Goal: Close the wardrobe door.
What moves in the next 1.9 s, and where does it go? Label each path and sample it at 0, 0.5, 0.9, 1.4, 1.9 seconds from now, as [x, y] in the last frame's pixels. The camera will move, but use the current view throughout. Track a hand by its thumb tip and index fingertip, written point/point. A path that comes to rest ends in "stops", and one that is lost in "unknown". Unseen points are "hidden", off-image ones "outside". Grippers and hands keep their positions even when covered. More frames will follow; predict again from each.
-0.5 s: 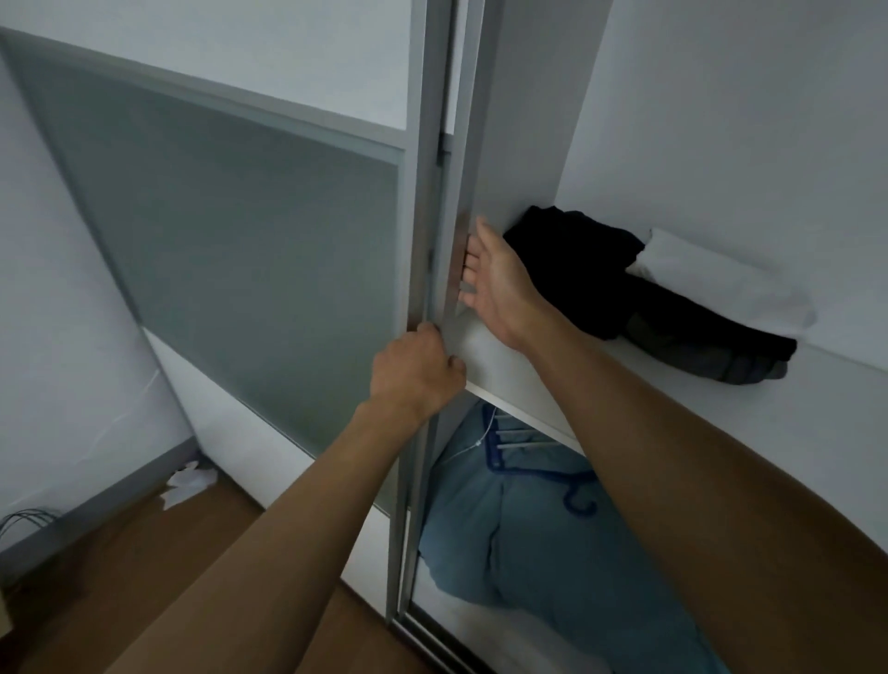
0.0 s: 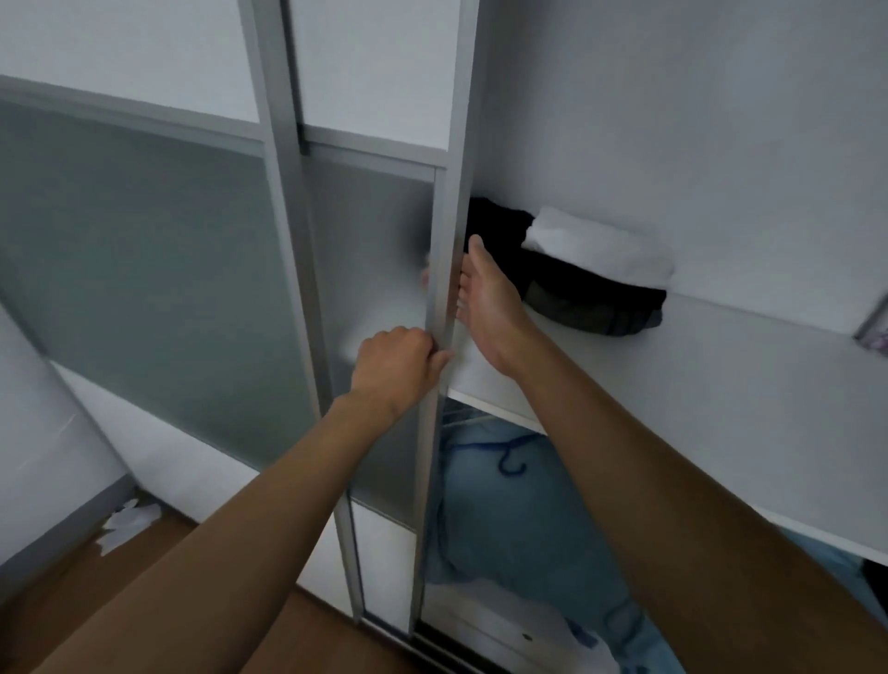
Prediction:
sliding wardrobe door with frosted glass panel: [382, 292] [535, 361] [634, 403] [779, 443] [868, 478]
left hand: [449, 346]/[422, 362] [663, 420]/[650, 427] [807, 433]/outside outside outside
right hand: [470, 242]/[436, 260] [803, 333]/[725, 347] outside outside outside

